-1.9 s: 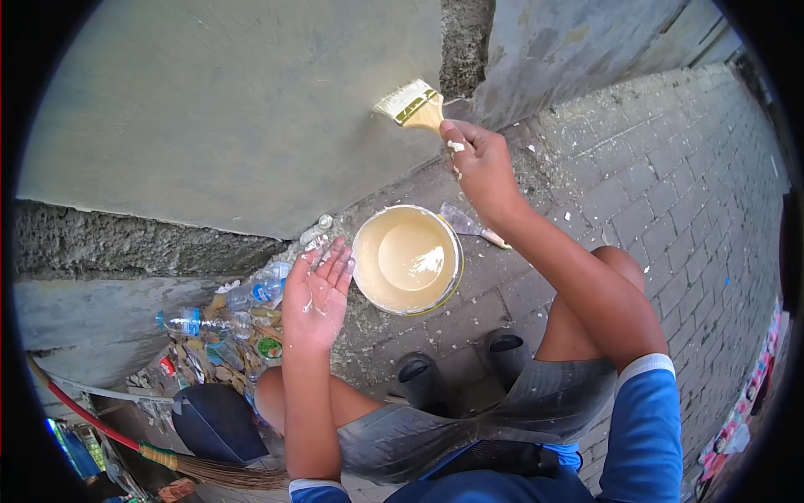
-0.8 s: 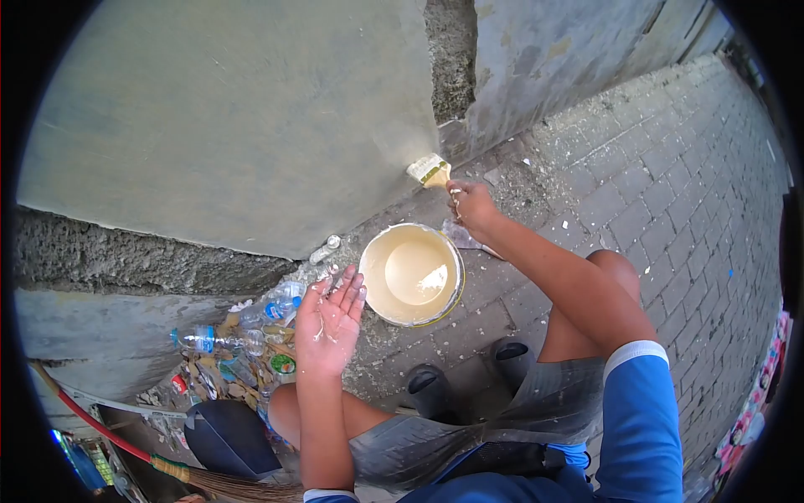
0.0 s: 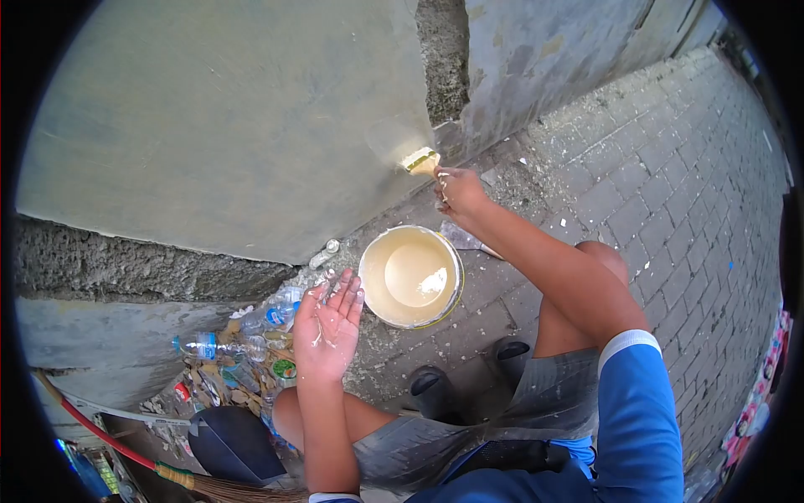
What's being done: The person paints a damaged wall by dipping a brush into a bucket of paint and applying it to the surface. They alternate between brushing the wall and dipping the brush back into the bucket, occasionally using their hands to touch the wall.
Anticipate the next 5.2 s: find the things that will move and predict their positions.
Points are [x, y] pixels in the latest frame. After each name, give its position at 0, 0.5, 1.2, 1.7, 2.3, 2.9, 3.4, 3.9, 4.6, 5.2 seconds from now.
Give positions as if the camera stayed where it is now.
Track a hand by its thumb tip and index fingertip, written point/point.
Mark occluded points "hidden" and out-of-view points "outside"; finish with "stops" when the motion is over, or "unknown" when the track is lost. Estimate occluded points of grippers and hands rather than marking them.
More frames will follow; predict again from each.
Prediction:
wide paintbrush with wooden handle: [425, 163] [426, 186] [414, 167] [379, 134] [392, 150] [410, 196] [385, 136] [399, 155] [422, 186] [415, 168]
left hand: [320, 287]/[331, 282] [317, 292]/[328, 285] [301, 322]/[313, 312] [305, 300]/[314, 295] [337, 245]/[334, 241] [361, 246]/[342, 237] [364, 255]/[343, 242] [365, 264]/[343, 247] [366, 263]/[346, 247] [371, 271]/[346, 257]
right hand: [437, 176]/[429, 174] [449, 210]/[441, 206] [435, 196]/[426, 196] [406, 149]/[399, 149] [412, 166]/[404, 163] [423, 209]/[417, 206] [406, 170]/[398, 159] [412, 179]/[403, 169] [434, 199]/[429, 198] [434, 195]/[431, 191]

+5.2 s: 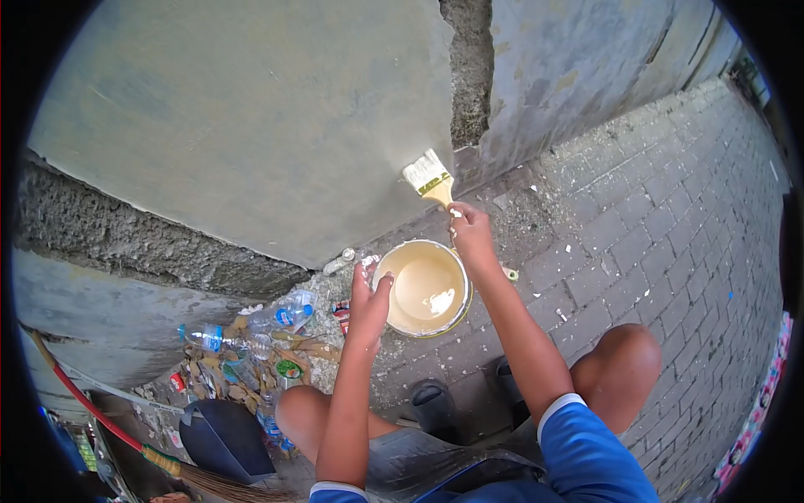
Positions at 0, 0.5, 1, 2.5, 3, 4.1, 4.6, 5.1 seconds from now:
wide paintbrush with wooden handle: [436, 186] [420, 139] [431, 197] outside [419, 148] outside [414, 153] [421, 152]
left hand: [389, 275]/[366, 262] [387, 274]/[368, 257] [391, 270]/[372, 257] [396, 242]/[388, 231] [363, 254]/[368, 250] [382, 273]/[362, 275] stops
right hand: [451, 212]/[448, 208] [439, 163]/[427, 164] [443, 227]/[434, 220] [464, 50]/[431, 51] [432, 176]/[426, 168] outside/[394, 11] [432, 184]/[419, 186] [432, 167]/[423, 171]

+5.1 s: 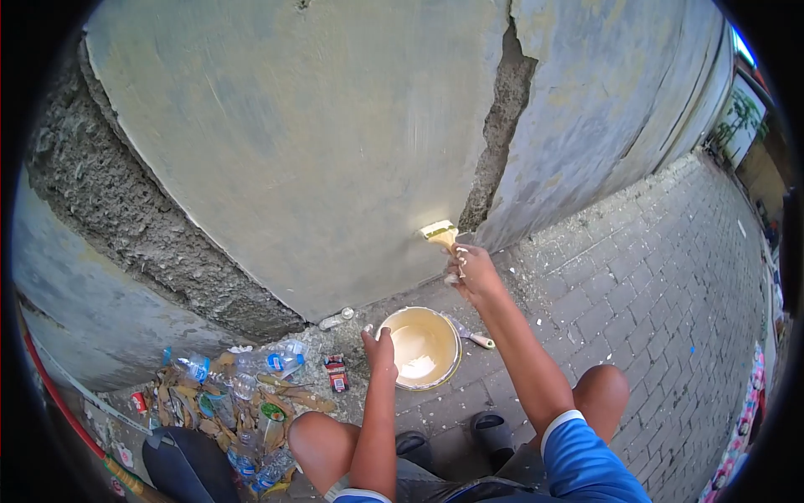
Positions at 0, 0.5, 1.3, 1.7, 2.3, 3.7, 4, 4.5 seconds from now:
wide paintbrush with wooden handle: [443, 235] [460, 212] [500, 159] [435, 290] [471, 216] [485, 190] [460, 233] [447, 262]
left hand: [387, 330]/[366, 330] [381, 330]/[362, 331] [386, 328]/[365, 327] [381, 337]/[371, 332] [381, 342]/[373, 341] [399, 340]/[394, 335] [390, 342]/[387, 338] [393, 341]/[388, 337]
right hand: [451, 248]/[443, 250] [478, 240]/[461, 238] [516, 205]/[491, 202] [446, 295]/[440, 298] [474, 263]/[468, 248] [492, 221]/[480, 217] [461, 269]/[458, 254] [451, 288]/[446, 276]

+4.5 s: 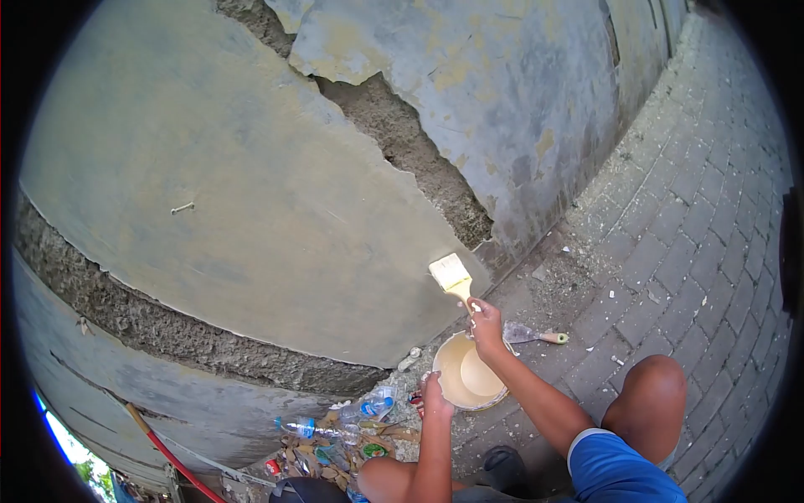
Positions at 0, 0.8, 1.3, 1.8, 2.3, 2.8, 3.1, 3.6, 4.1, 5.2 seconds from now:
wide paintbrush with wooden handle: [459, 285] [445, 251] [443, 260] [430, 249] [427, 237] [402, 213] [451, 266] [385, 194] [469, 285] [356, 197]
left hand: [440, 371]/[439, 368] [436, 368]/[421, 380] [432, 369]/[421, 379] [434, 370]/[419, 380] [435, 372]/[423, 380] [430, 371]/[416, 381] [433, 374]/[419, 382] [418, 380]/[408, 379] [418, 386]/[411, 381] [406, 390]/[405, 382]
right hand: [471, 309]/[462, 300] [463, 267]/[456, 271] [459, 274]/[452, 284] [450, 261]/[441, 271] [447, 248]/[441, 262] [423, 229]/[419, 241] [465, 279]/[460, 288] [404, 207]/[408, 231] [481, 295]/[487, 312] [385, 224]/[387, 241]

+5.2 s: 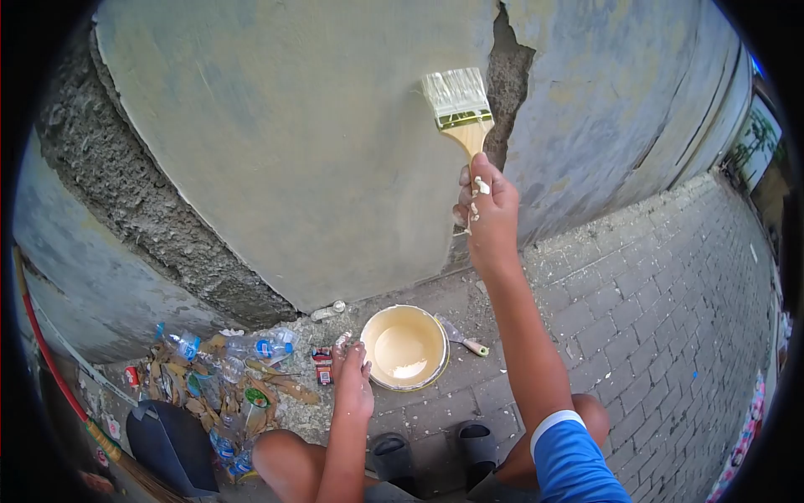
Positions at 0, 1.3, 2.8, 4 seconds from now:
wide paintbrush with wooden handle: [466, 124] [464, 69] [503, 46] [467, 109]
left hand: [357, 346]/[348, 336] [370, 347]/[370, 336] [364, 341]/[337, 343] [395, 311]/[386, 293]
right hand: [475, 166]/[466, 182] [485, 114]/[464, 136] [538, 81]/[519, 110] [485, 129]/[474, 156]

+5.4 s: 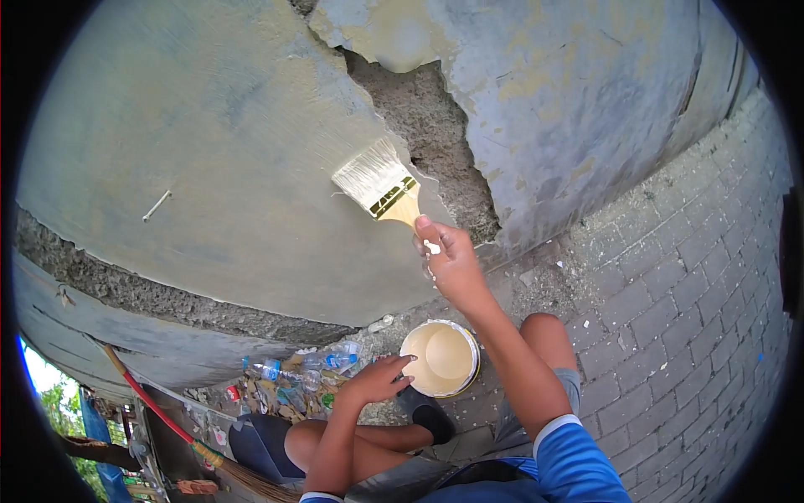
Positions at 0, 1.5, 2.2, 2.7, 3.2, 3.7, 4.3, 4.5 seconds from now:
wide paintbrush with wooden handle: [397, 201] [408, 206] [417, 232] [393, 224] [339, 118] [349, 153] [338, 145] [367, 166]
left hand: [412, 381]/[411, 360] [416, 355]/[418, 332] [422, 352]/[424, 328] [424, 353]/[427, 333] [431, 357]/[433, 334] stops
right hand: [423, 227]/[421, 261] [436, 227]/[431, 252] [437, 254]/[439, 280] [416, 251]/[410, 273] [381, 156]/[382, 197] [390, 183]/[399, 230] [376, 174]/[386, 218] [396, 186]/[402, 228]

